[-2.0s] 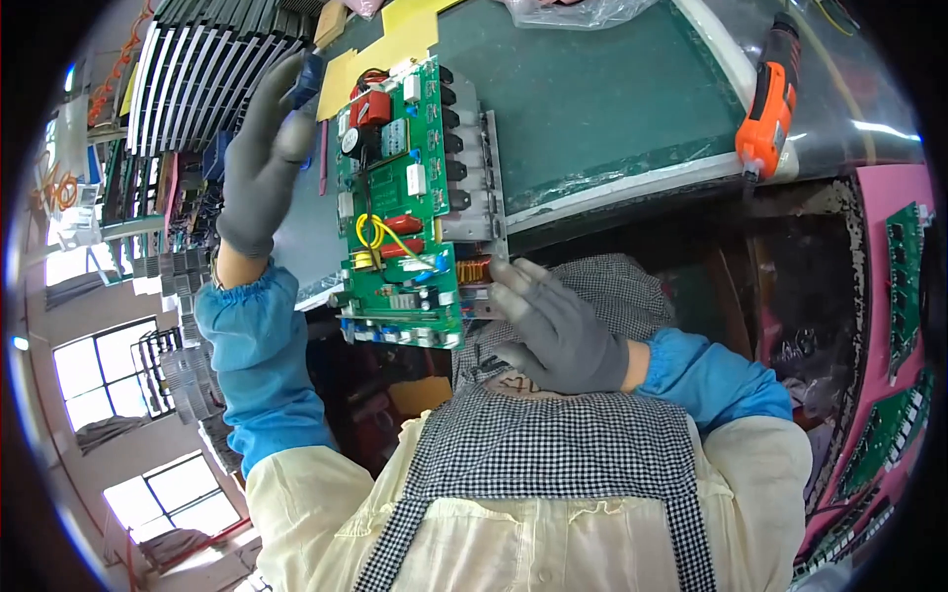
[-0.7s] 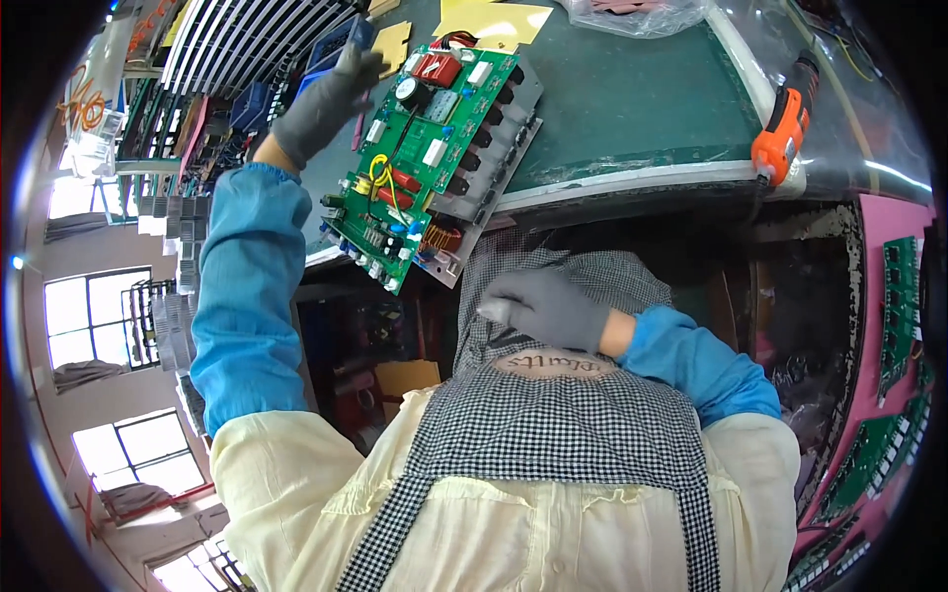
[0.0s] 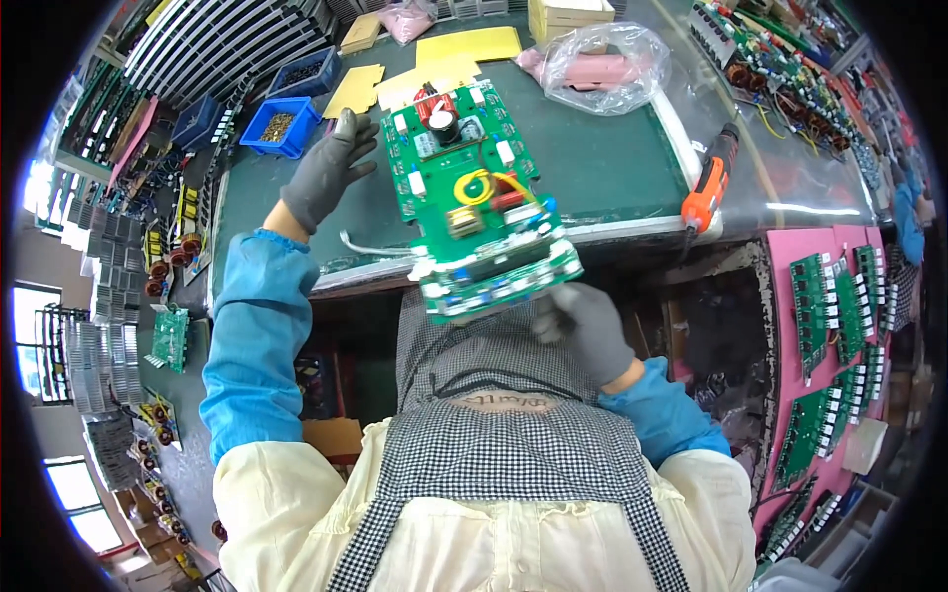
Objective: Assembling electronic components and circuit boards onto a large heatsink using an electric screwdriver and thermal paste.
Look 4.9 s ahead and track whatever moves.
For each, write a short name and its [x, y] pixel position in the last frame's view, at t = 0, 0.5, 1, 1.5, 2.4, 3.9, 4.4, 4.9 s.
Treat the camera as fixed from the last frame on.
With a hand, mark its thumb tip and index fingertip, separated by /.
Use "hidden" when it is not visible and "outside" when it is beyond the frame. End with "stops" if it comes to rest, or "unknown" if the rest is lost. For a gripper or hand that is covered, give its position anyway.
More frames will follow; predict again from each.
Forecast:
assembled green circuit board unit with heatsinks: [471, 200] [480, 199] [466, 211] [495, 200] [699, 60] [687, 38] [672, 14] [672, 14]
left hand: [344, 113]/[372, 121] [372, 110]/[414, 114] [348, 150]/[382, 137] [346, 117]/[384, 103] outside [381, 64]/[421, 81] [351, 131]/[365, 122] [361, 148]/[355, 137]
right hand: [555, 290]/[532, 310] [474, 328]/[539, 255] [456, 304]/[500, 231] [488, 289]/[512, 227] [665, 88]/[695, 85] [681, 78]/[699, 90] outside outside

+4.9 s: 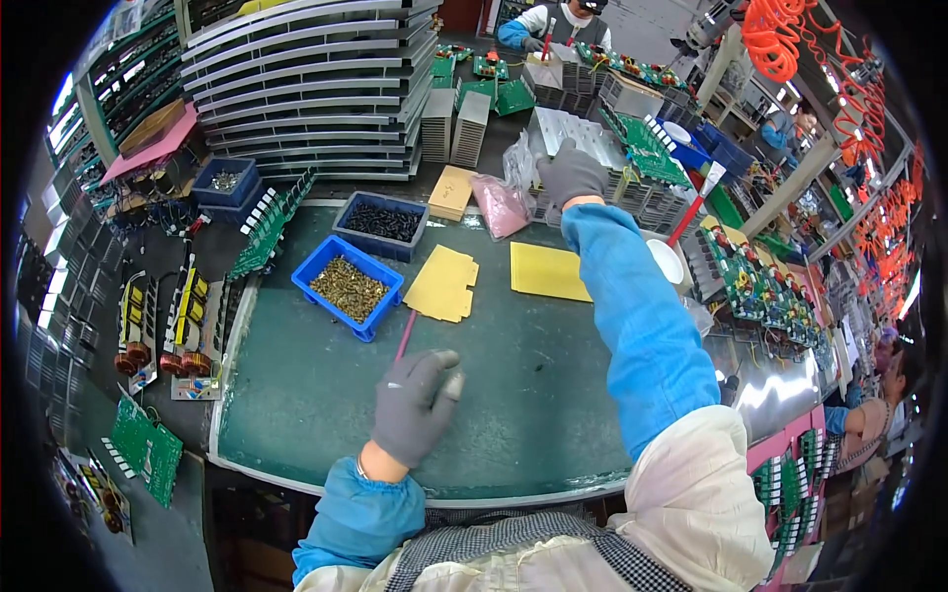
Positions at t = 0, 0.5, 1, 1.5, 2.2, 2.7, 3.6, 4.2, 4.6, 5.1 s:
aluminium finned heatsink: hidden hidden [635, 258] [636, 420] [555, 382] [547, 375] stops
aluminium finned heatsink: hidden hidden [626, 280] [617, 436] [576, 413] [557, 414] [552, 441] stops
circuit board with copper coils and yellow transformers: [193, 329] [193, 329] [193, 329] [193, 329] [193, 329] [193, 329] [193, 329] [193, 329] [198, 295] [263, 394]
left hand: [455, 375]/[451, 360] [463, 381]/[458, 362] [454, 365]/[451, 350] [532, 355]/[528, 339] [464, 296]/[438, 261] [531, 436]/[470, 382] [501, 446]/[470, 385] [269, 328]/[244, 297] [204, 308]/[182, 310] [242, 359]/[201, 352]
right hand: [537, 155]/[569, 153] [549, 169]/[586, 157] [664, 271]/[690, 261] [612, 465]/[657, 435] [530, 509]/[545, 434] [614, 384]/[596, 364] [634, 424]/[637, 393] [659, 418]/[651, 400] [663, 421]/[655, 406] [652, 423]/[647, 407]

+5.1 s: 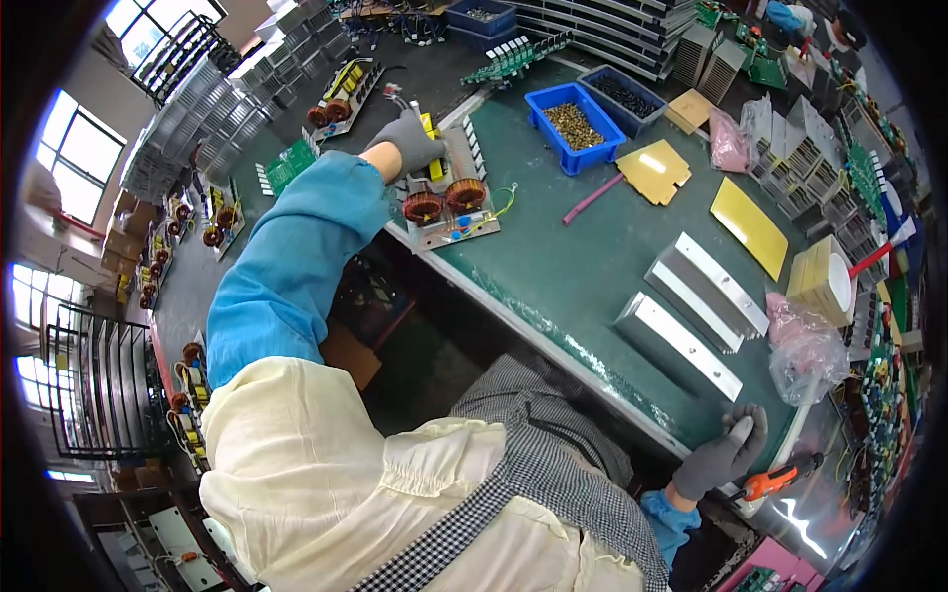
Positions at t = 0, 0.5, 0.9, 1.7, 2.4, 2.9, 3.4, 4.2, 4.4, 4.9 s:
circuit board with copper coils and yellow transformers: [444, 181] [443, 182] [484, 248] [514, 281] [487, 270] [474, 270] [462, 253] [482, 249] [483, 248] [469, 245]
left hand: [442, 146]/[403, 129] [428, 159]/[449, 158] [433, 221]/[453, 205] [568, 201]/[569, 180] [491, 257]/[498, 233] [528, 207]/[563, 182] [424, 220]/[406, 248] [433, 265]/[437, 227] [443, 250]/[447, 219] [441, 267]/[456, 222]
right hand: [749, 424]/[755, 406] [739, 423]/[747, 407] [741, 422]/[748, 407] [536, 399]/[536, 378] [480, 328]/[471, 304] [509, 280]/[507, 270] [493, 256]/[506, 237] [498, 263]/[523, 234] [496, 259]/[522, 232] [480, 255]/[491, 231]

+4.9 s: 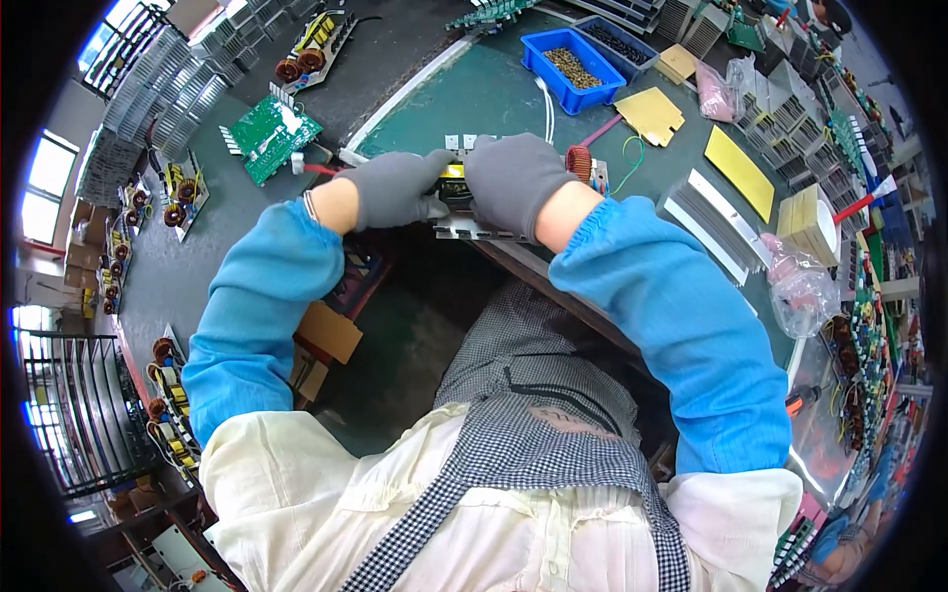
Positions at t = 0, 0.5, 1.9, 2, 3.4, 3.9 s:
circuit board with copper coils and yellow transformers: [474, 185] [514, 188] hidden hidden [520, 194] [787, 381]
left hand: [439, 212]/[452, 165] [472, 188]/[469, 146] [470, 181]/[478, 134] [451, 183]/[459, 140] [462, 209]/[453, 151] [660, 359]/[688, 247]
right hand: [484, 196]/[494, 170] [526, 184]/[548, 167] [553, 187]/[557, 178] [549, 175]/[553, 164] [610, 185]/[591, 170] [803, 384]/[819, 376]

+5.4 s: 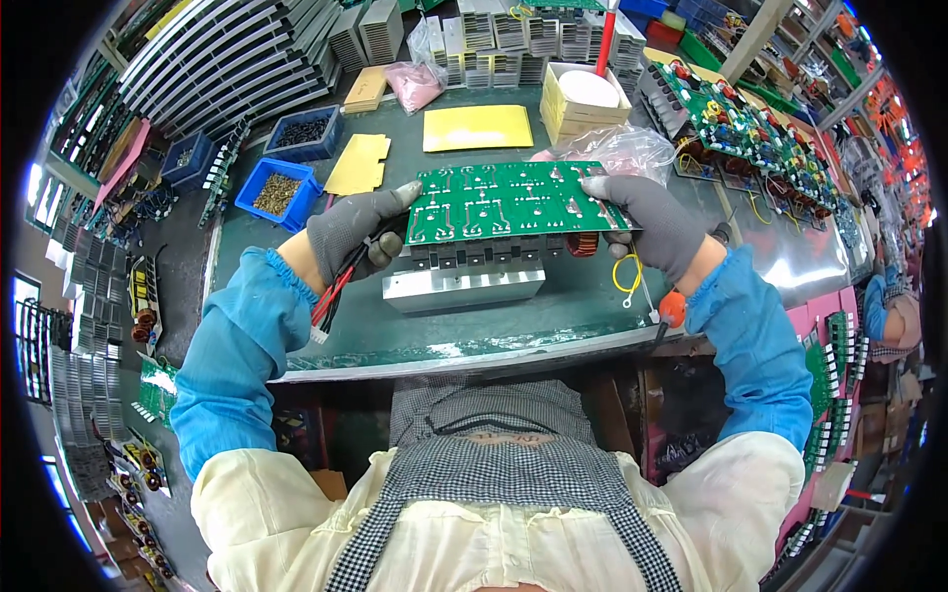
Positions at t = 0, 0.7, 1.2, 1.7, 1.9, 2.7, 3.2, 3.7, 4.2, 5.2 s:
aluminium finned heatsink: [465, 286] [465, 286] [435, 281] [465, 296] stops
circuit board with copper coils and yellow transformers: [515, 204] [505, 217] [506, 229] [499, 233] [498, 234] [499, 233] [502, 234] [512, 234] [495, 232] [502, 234]
left hand: [417, 184]/[415, 215] [378, 328]/[379, 261] [414, 297]/[403, 258] [408, 296]/[423, 248] [405, 294]/[428, 257] [404, 295]/[426, 254] [400, 295]/[426, 250] [390, 289]/[414, 250] [395, 299]/[429, 260] [393, 287]/[424, 257]
right hand: [585, 181]/[586, 201] [575, 196]/[580, 218] [574, 214]/[573, 224] [583, 224]/[574, 212] [582, 227]/[575, 215] [584, 228]/[579, 214] [582, 228]/[577, 217] [567, 227]/[571, 211] [595, 230]/[593, 202] [596, 248]/[598, 217]

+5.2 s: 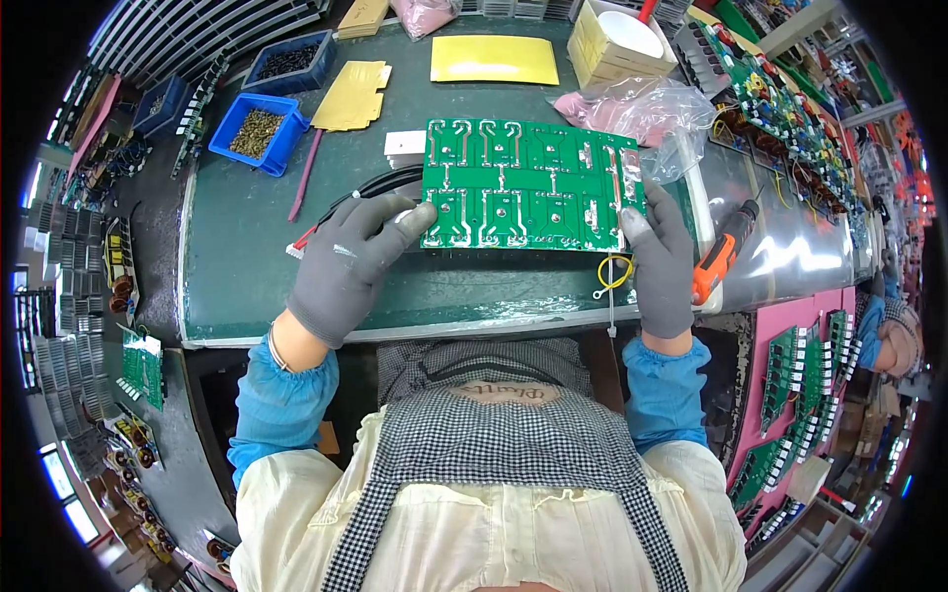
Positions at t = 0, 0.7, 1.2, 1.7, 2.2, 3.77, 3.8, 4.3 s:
orange and black electric screwdriver: [721, 255] [721, 255] [721, 255] [721, 255] [721, 255] hidden hidden [749, 282]
left hand: [393, 240]/[432, 207] [389, 245]/[430, 209] [390, 246]/[431, 207] [394, 246]/[430, 206] [395, 250]/[412, 184] [271, 116]/[295, 98] [286, 139]/[320, 119] [449, 259]/[479, 257]
right hand: [631, 212]/[632, 175] [627, 210]/[631, 174] [625, 209]/[629, 174] [623, 208]/[631, 173] [711, 230]/[717, 191] [850, 224]/[821, 144] [857, 237]/[828, 153] [822, 356]/[821, 175]

